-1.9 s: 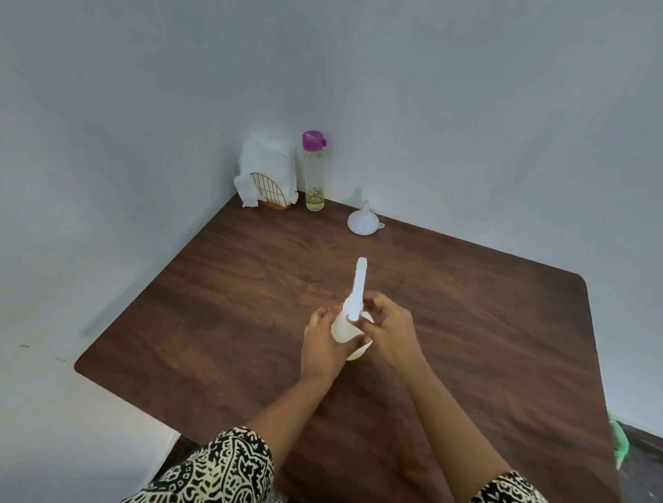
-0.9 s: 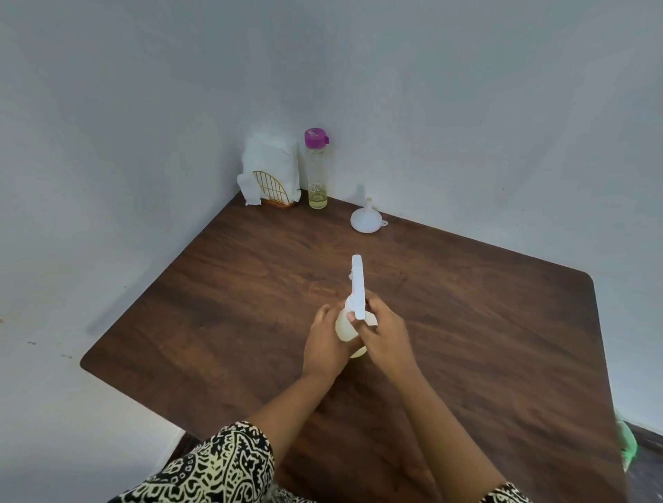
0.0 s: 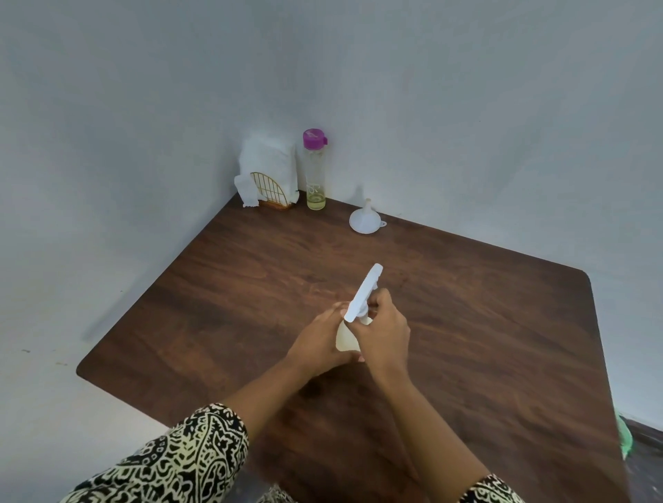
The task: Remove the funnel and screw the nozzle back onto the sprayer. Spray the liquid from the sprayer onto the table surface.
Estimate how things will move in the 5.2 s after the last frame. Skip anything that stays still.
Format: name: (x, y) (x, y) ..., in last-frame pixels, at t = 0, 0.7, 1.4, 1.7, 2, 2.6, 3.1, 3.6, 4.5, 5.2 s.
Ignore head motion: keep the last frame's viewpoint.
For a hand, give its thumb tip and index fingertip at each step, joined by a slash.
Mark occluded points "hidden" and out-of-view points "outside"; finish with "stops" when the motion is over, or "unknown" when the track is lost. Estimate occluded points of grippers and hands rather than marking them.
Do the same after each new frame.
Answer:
translucent spray bottle with white nozzle: (353, 326) (353, 323) (361, 324) (358, 324) (364, 324) (416, 423) (459, 487) (470, 495) (433, 370) (410, 296)
left hand: (365, 353)/(361, 305) (369, 354)/(367, 310) (368, 351)/(364, 308) (369, 351)/(361, 304) (369, 352)/(359, 311) (309, 371)/(279, 337) (309, 374)/(279, 342) (310, 372)/(282, 341) (322, 352)/(299, 318) (338, 276)/(328, 251)
right hand: (346, 308)/(363, 297) (347, 309)/(368, 313) (361, 313)/(364, 297) (360, 309)/(365, 294) (344, 321)/(353, 280) (397, 382)/(383, 359) (427, 423)/(416, 408) (427, 428)/(422, 421) (424, 338)/(422, 317) (394, 302)/(415, 288)

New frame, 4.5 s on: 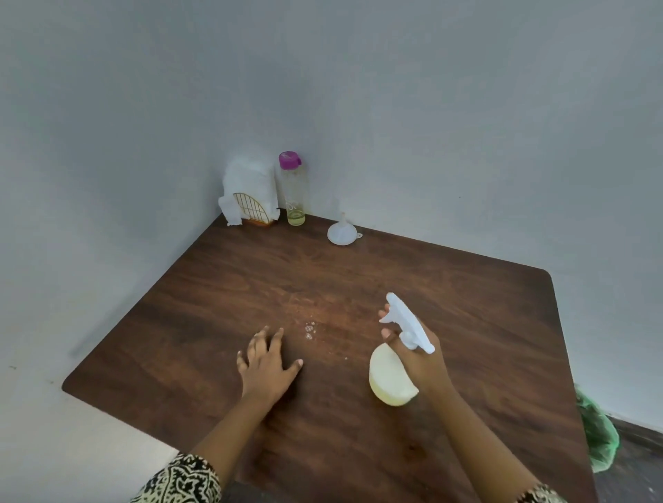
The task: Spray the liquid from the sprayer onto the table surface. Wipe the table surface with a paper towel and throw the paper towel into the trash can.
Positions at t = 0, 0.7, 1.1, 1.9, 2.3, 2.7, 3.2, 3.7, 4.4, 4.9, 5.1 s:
translucent spray bottle with white nozzle: (396, 362) (380, 299) (383, 243) (386, 222) stops
white paper towel: (230, 209) (230, 209) (230, 209) (230, 209) (230, 209) (230, 209) (227, 209) (215, 198) (363, 376) (398, 408) (422, 429)
left hand: (300, 357)/(278, 326) (315, 286)/(307, 263) (316, 287)/(309, 260) (316, 286)/(309, 259) (303, 272)/(297, 256) (214, 212)/(210, 210) (219, 197)/(217, 200) (205, 191)/(205, 188) (353, 370)/(352, 358) (335, 412)/(335, 390) (335, 411)/(335, 388)
right hand: (388, 333)/(383, 313) (366, 305)/(385, 291) (372, 243)/(393, 237) (380, 224)/(397, 217) (349, 225)/(359, 218) (240, 204)/(243, 198) (226, 198)/(237, 202) (220, 175)/(215, 189) (371, 352)/(368, 346) (364, 398)/(390, 379) (381, 428)/(413, 406)

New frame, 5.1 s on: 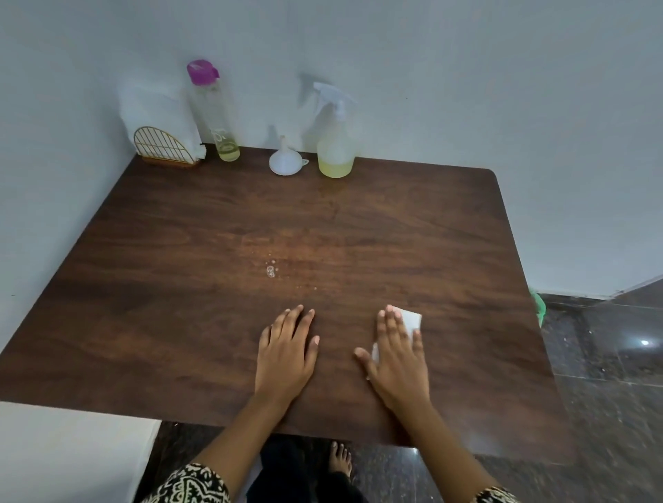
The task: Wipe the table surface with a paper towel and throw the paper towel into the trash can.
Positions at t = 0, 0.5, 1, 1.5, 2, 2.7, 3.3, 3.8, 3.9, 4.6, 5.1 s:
white paper towel: (399, 334) (378, 336) (353, 351) (456, 334) (429, 322) (428, 282) (364, 231) (335, 195) (310, 192) (314, 211) (285, 251)
left hand: (314, 338)/(309, 318) (314, 339)/(306, 320) (303, 335)/(303, 319) (300, 335)/(302, 319) (299, 335)/(302, 319) (242, 292)/(235, 269) (212, 256)/(204, 240) (215, 256)/(204, 234) stops
right hand: (362, 342)/(387, 316) (339, 350)/(360, 329) (313, 367)/(334, 345) (411, 328)/(445, 313) (424, 316)/(440, 289) (390, 278)/(427, 265) (327, 227)/(362, 218) (299, 193)/(332, 184) (276, 197)/(304, 181) (283, 216)/(308, 197) (252, 260)/(279, 237)

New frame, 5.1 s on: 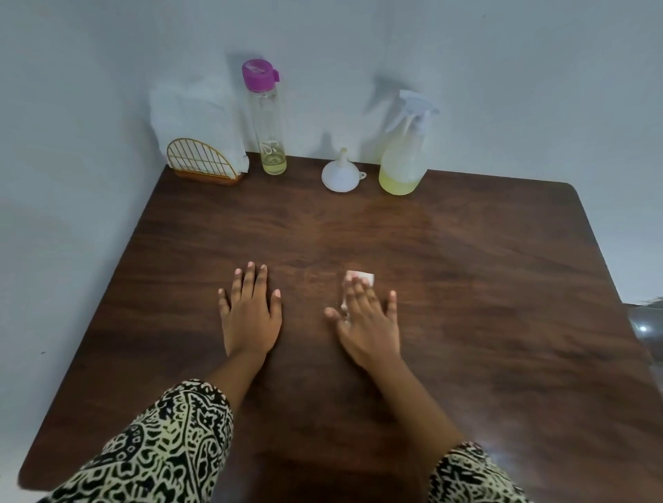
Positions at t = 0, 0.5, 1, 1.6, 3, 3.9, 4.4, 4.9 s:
white paper towel: (357, 289) (320, 319) (396, 322) (325, 329) (441, 326) (285, 266) (298, 257) (307, 290)
left hand: (274, 293)/(260, 268) (270, 293)/(259, 269) (270, 293)/(258, 270) (256, 301)/(257, 276) (245, 307)/(243, 282) (239, 303)/(225, 279) (223, 310)/(218, 281) (210, 315)/(211, 284)
right hand: (330, 308)/(350, 273) (313, 339)/(320, 312) (422, 329)/(414, 298) (325, 337)/(335, 303) (397, 342)/(436, 319) (259, 296)/(279, 257) (269, 279)/(295, 246) (270, 315)/(306, 283)

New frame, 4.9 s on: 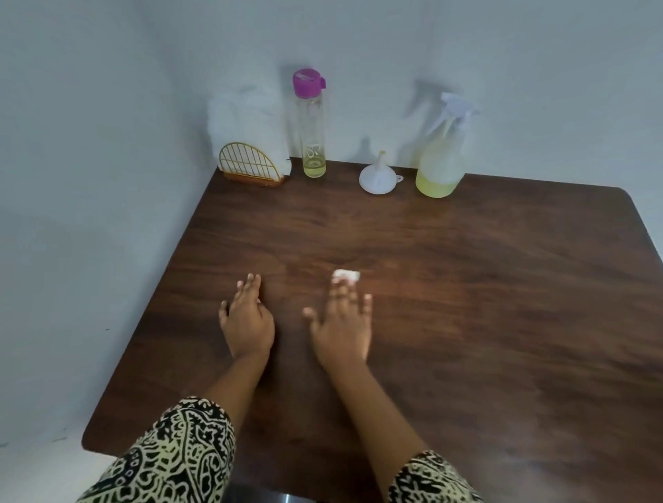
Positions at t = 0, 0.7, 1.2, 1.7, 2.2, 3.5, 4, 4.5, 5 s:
white paper towel: (345, 284) (296, 339) (426, 377) (565, 430) outside (476, 236) (437, 208) (424, 267) (395, 288)
left hand: (253, 304)/(255, 275) (241, 333)/(240, 307) (364, 376)/(343, 343) (381, 388)/(362, 355) (423, 403)/(391, 369) (406, 291)/(382, 267) (402, 292)/(381, 269) (378, 294)/(372, 263) (367, 296)/(364, 264)
right hand: (310, 306)/(343, 279) (271, 390)/(295, 360) (400, 419)/(423, 381) (523, 467)/(548, 419) (660, 480)/outside (437, 246)/(471, 230) (402, 217)/(431, 202) (406, 285)/(416, 261) (397, 297)/(385, 276)

